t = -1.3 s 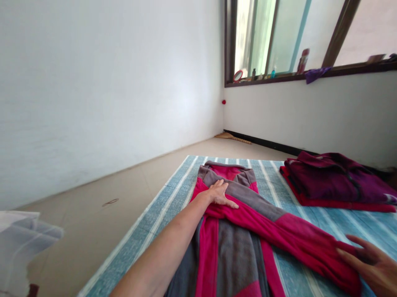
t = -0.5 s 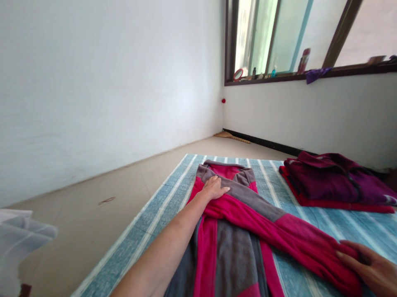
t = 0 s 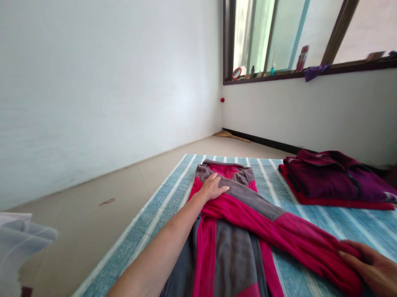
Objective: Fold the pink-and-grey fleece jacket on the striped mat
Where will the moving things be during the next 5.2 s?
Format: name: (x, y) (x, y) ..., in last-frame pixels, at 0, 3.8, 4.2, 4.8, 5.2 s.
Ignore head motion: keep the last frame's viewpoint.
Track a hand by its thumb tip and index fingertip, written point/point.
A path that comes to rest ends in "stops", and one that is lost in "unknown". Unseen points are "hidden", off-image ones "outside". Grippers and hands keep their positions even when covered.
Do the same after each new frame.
pink-and-grey fleece jacket: (230, 235) (222, 240) (220, 225) stops
left hand: (227, 187)/(220, 181) (195, 199)/(200, 194) (192, 187)/(194, 189) (198, 187)/(193, 181) (197, 189)/(196, 185)

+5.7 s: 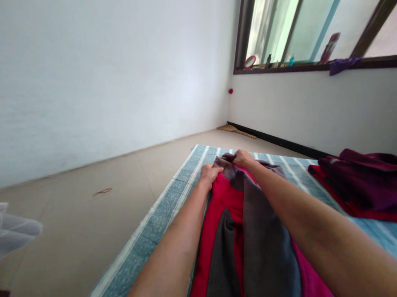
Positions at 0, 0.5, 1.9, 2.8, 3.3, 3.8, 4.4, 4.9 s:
pink-and-grey fleece jacket: (249, 231) (250, 235) (250, 229) (251, 233) (250, 234) (250, 235) (257, 226) (262, 229)
left hand: (222, 169)/(220, 171) (215, 168)/(215, 170) (215, 161)/(214, 171) (217, 167)/(218, 161) (219, 167)/(217, 158) (221, 169)/(224, 163) (235, 176)/(235, 176) (239, 173)/(235, 170)
right hand: (231, 162)/(235, 159) (233, 159)/(235, 158) (238, 170)/(236, 171) (237, 176)/(241, 178) (234, 169)/(236, 170) (235, 170)/(237, 168) (249, 240)/(241, 237) (323, 242)/(317, 256)

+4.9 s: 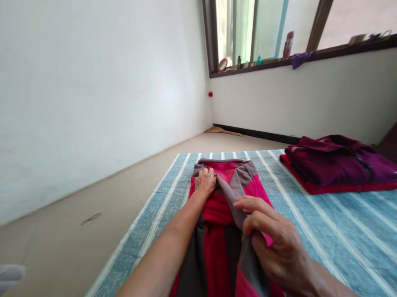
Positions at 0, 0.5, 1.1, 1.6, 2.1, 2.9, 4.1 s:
pink-and-grey fleece jacket: (230, 227) (231, 228) (230, 230) (228, 229) (228, 229) (231, 239) outside
left hand: (216, 177)/(213, 174) (212, 175)/(211, 174) (212, 176)/(212, 172) (207, 177)/(206, 167) (216, 174)/(215, 178) (210, 183)/(204, 170) outside
right hand: (257, 230)/(247, 243) (212, 270)/(201, 282) (212, 275)/(201, 288) (223, 234)/(216, 221) (225, 237)/(219, 225) (225, 235)/(221, 229) unknown

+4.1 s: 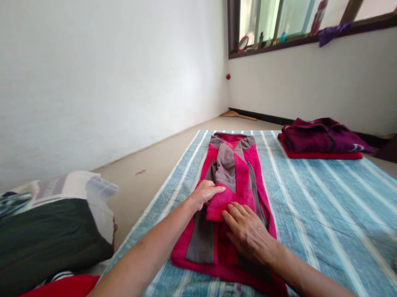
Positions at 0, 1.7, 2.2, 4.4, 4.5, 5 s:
pink-and-grey fleece jacket: (231, 198) (230, 184) (230, 190) (228, 171) (228, 171) (226, 168)
left hand: (226, 189)/(218, 193) (240, 157)/(233, 151) (242, 157)/(236, 152) (237, 161)/(227, 152) (236, 161)/(227, 152) (232, 161)/(230, 154)
right hand: (228, 231)/(222, 217) (206, 229)/(207, 228) (227, 212)/(222, 216) unknown

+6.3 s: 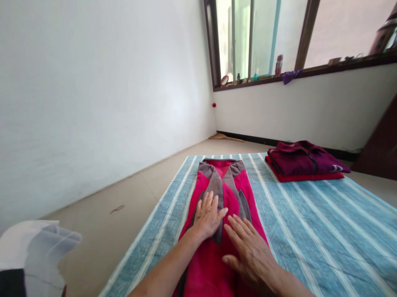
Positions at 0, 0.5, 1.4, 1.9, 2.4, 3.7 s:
pink-and-grey fleece jacket: (223, 224) (228, 239) stops
left hand: (225, 208)/(216, 196) (227, 220)/(219, 207) (229, 237)/(220, 219) (227, 235)/(219, 217) (226, 229)/(219, 212) (225, 232)/(218, 215)
right hand: (222, 257)/(222, 226) (228, 279)/(226, 247) (231, 276)/(229, 245) (230, 276)/(229, 244) (229, 271)/(230, 240) (228, 274)/(228, 244)

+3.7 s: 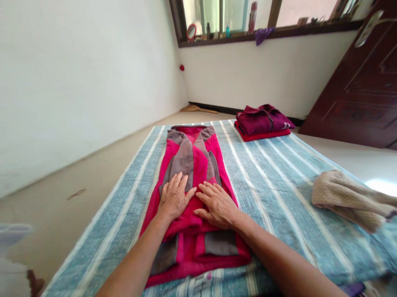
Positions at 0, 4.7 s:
left hand: (192, 188)/(186, 176) outside/(175, 282)

